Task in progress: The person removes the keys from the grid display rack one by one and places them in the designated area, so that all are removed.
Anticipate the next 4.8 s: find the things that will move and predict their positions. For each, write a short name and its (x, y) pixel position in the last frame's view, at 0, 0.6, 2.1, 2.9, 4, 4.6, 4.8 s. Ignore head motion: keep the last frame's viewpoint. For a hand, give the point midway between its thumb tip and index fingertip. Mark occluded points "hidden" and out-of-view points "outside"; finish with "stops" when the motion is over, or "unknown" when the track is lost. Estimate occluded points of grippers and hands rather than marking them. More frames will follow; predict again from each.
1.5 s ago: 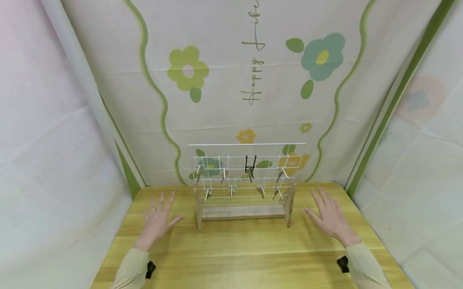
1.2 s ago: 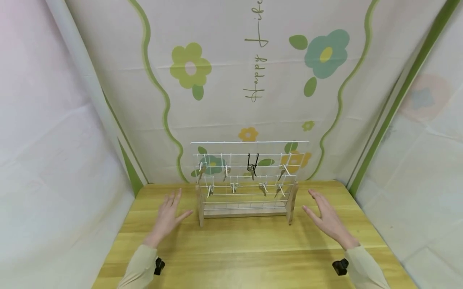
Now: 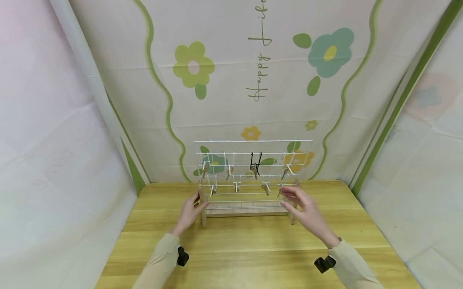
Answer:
small silver key: (204, 170) (204, 170) (204, 170) (204, 170) (202, 177) (201, 181) (201, 183)
right hand: (283, 198) (263, 198) (212, 182) (205, 170) (201, 173) (202, 176) (202, 179)

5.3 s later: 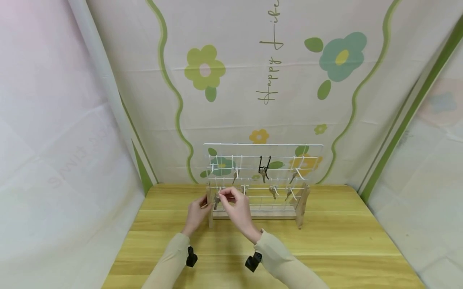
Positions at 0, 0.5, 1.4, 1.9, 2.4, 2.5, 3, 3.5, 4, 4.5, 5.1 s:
small silver key: (217, 201) (223, 219) (226, 238) (227, 240) stops
right hand: (219, 196) (224, 214) (227, 235) (227, 236) (226, 238) (226, 239) (227, 235) (233, 219) (238, 203) (241, 179) (239, 174)

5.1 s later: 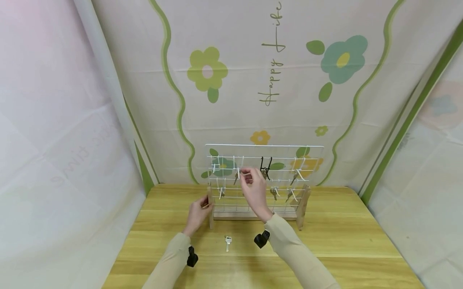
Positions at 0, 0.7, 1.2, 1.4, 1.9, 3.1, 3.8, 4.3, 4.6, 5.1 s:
small silver key: (237, 177) (238, 179) (239, 183) (239, 184) (236, 190) (238, 230) (236, 242) stops
right hand: (240, 174) (239, 176) (240, 182) (241, 183) (240, 189) (238, 229) (238, 237) stops

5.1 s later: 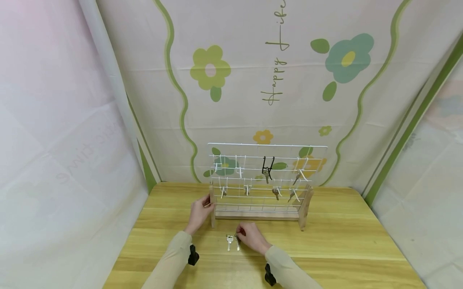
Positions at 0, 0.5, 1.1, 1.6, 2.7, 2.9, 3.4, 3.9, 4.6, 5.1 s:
small silver key: (267, 176) (267, 176) (267, 176) (267, 176) (267, 177) (266, 177) (267, 182) (269, 186) (257, 211) (251, 230)
right hand: (237, 237) (240, 227) (257, 205) (271, 186) (269, 173) (269, 174) (271, 178) (274, 182) (260, 209) (255, 227)

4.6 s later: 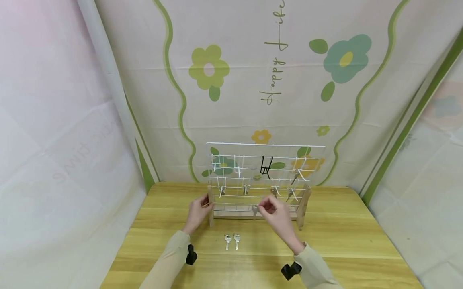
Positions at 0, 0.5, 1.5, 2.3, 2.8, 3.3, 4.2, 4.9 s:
small silver key: (255, 210) (249, 229) (244, 239) stops
right hand: (259, 209) (253, 227) (248, 235) (249, 237) (250, 235) (257, 221) (301, 189) (306, 177)

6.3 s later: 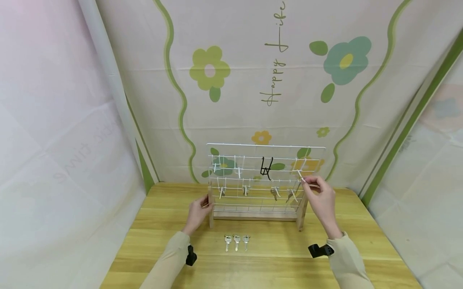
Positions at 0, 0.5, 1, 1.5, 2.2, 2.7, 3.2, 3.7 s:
small silver key: (300, 185) (303, 188) (301, 196) (290, 211) (269, 234) (261, 242) (257, 242) (255, 241)
right hand: (305, 182) (308, 187) (307, 194) (294, 210) (269, 232) (261, 238) (256, 238) (255, 236)

